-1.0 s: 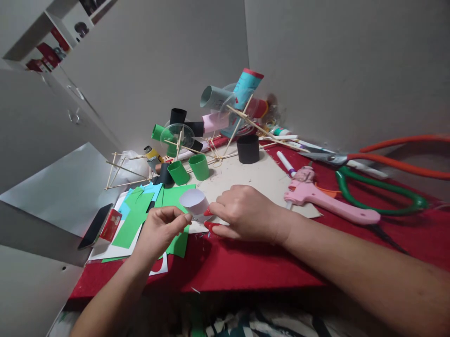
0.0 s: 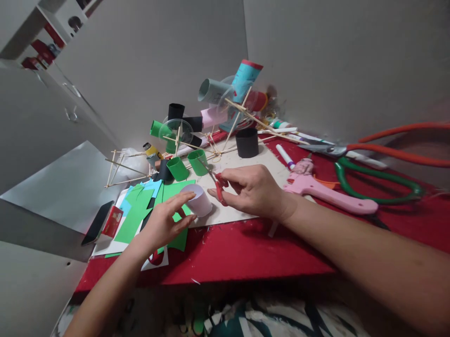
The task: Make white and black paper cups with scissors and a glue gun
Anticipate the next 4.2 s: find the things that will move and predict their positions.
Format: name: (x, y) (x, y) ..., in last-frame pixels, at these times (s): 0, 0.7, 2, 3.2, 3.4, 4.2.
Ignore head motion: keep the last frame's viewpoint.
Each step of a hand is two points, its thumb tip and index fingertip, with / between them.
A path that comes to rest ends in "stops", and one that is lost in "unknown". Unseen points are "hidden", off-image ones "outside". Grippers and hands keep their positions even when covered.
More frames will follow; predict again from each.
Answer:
white paper cup: (197, 200) (196, 178) (185, 173) (183, 174) (183, 174) (185, 177)
small red-handled scissors: (216, 181) (231, 154) (220, 171) (202, 166) (202, 164) (218, 170)
left hand: (193, 216)/(200, 197) (186, 183)/(187, 189) (201, 177)/(200, 169) (193, 176)/(197, 171) (193, 177)/(196, 167) (188, 175)/(195, 173)
right hand: (215, 189)/(225, 193) (215, 157)/(217, 166) (210, 170)/(207, 172) (194, 179)/(197, 165) (196, 180)/(199, 165) (206, 177)/(208, 173)

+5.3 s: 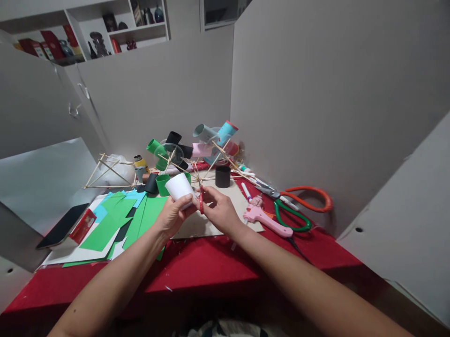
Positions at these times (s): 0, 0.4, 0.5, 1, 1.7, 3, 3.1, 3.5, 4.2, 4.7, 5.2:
white paper cup: (181, 191) (182, 191) (182, 191) (184, 191) (186, 191) (184, 193) (184, 192) (186, 192) (196, 198) (200, 213) (196, 212)
small red-handled scissors: (201, 197) (203, 197) (204, 196) (212, 192) (211, 193) (211, 195) (212, 195) (231, 183) (211, 184) (214, 184) (220, 179)
left hand: (194, 195)/(192, 190) (194, 196)/(192, 189) (193, 196)/(191, 189) (184, 189)/(192, 190) (185, 191)/(190, 187) (185, 189)/(190, 192) (189, 191)/(190, 191) (200, 207)/(186, 184) (202, 207)/(191, 182) (193, 203)/(212, 204) (189, 207)/(208, 201)
right hand: (194, 200)/(195, 193) (194, 201)/(194, 195) (195, 199)/(196, 196) (202, 194)/(203, 194) (201, 195)/(202, 196) (200, 197)/(202, 199) (201, 196)/(202, 198) (216, 187)/(215, 177) (199, 186)/(202, 190) (202, 191)/(204, 197) (209, 181)/(206, 183)

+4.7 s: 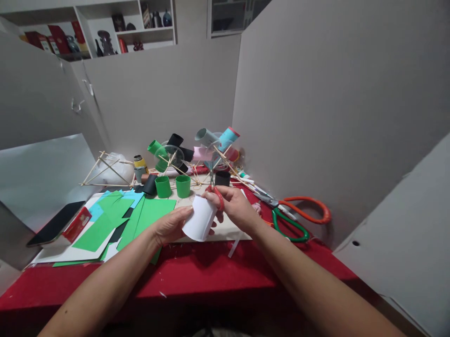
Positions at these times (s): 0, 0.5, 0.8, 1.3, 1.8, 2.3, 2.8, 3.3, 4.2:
white paper cup: (200, 218) (196, 216) (184, 200) (175, 197) (176, 200) (178, 202) (179, 203) stops
small red-handled scissors: (215, 189) (222, 185) (231, 184) (205, 214) (196, 216) (196, 215) (198, 216) (199, 218) (202, 218)
left hand: (193, 207)/(212, 209) (189, 211)/(208, 206) (178, 192)/(196, 194) (168, 186)/(187, 190) (170, 189)/(187, 192) (172, 190)/(189, 193) (174, 191)/(191, 194) (175, 191)/(190, 192) (175, 191)/(188, 196)
right hand: (203, 196)/(205, 202) (211, 186)/(207, 187) (218, 186)/(217, 189) (202, 224)/(212, 223) (196, 225)/(203, 223) (197, 225)/(203, 222) (199, 224)/(206, 223) (201, 224)/(208, 227) (200, 225)/(210, 225)

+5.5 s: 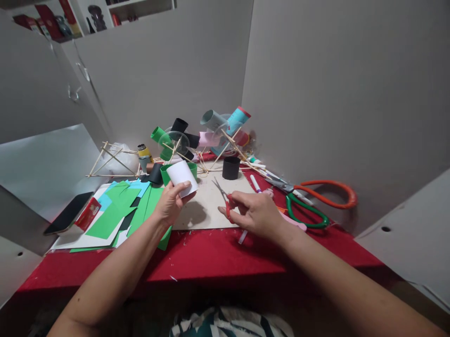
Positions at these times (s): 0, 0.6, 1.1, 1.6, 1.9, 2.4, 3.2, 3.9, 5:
white paper cup: (182, 179) (211, 174) (238, 177) stops
small red-handled scissors: (226, 198) (226, 239) (226, 240) (229, 241) (228, 241) (226, 241) (235, 221) (226, 226) (211, 229)
black paper cup: (231, 168) (231, 168) (231, 168) (231, 161) (224, 154) (205, 157) (201, 190) stops
left hand: (190, 183)/(186, 176) (224, 180)/(210, 167) (245, 188)/(234, 168) (227, 170)/(235, 159) (227, 154)/(220, 155) (201, 143)/(196, 152) (232, 208)/(232, 206) (230, 219)/(226, 229) (211, 213)/(211, 226)
right hand: (222, 208)/(235, 213) (225, 248)/(239, 252) (229, 251)/(242, 254) (227, 248)/(241, 254) (227, 246)/(238, 253) (226, 250)/(242, 254) (223, 234)/(239, 242) (212, 241)/(222, 245) (220, 236)/(209, 250)

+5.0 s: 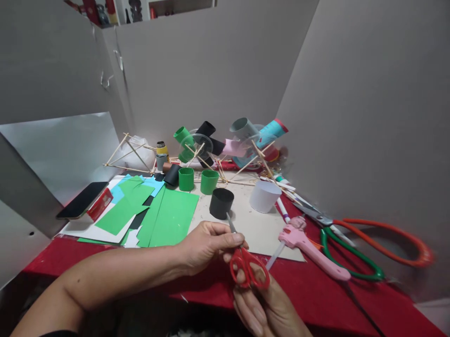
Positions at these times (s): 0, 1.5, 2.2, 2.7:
white paper cup: (264, 196) (264, 196) (262, 191) (259, 181)
left hand: (246, 237)/(240, 249) (234, 224)/(229, 242) (236, 225)/(231, 243) (240, 233)/(233, 251)
right hand: (252, 266)/(234, 278) (282, 199)/(287, 195) (265, 192)/(269, 193) (272, 185)/(272, 177)

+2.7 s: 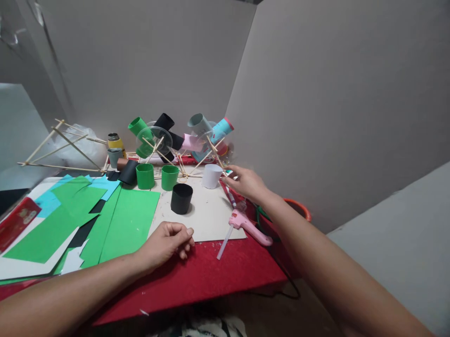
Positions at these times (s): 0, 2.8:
pink glue gun: (246, 225) (364, 273)
right hand: (223, 179)/(222, 171) (348, 281)/(320, 264)

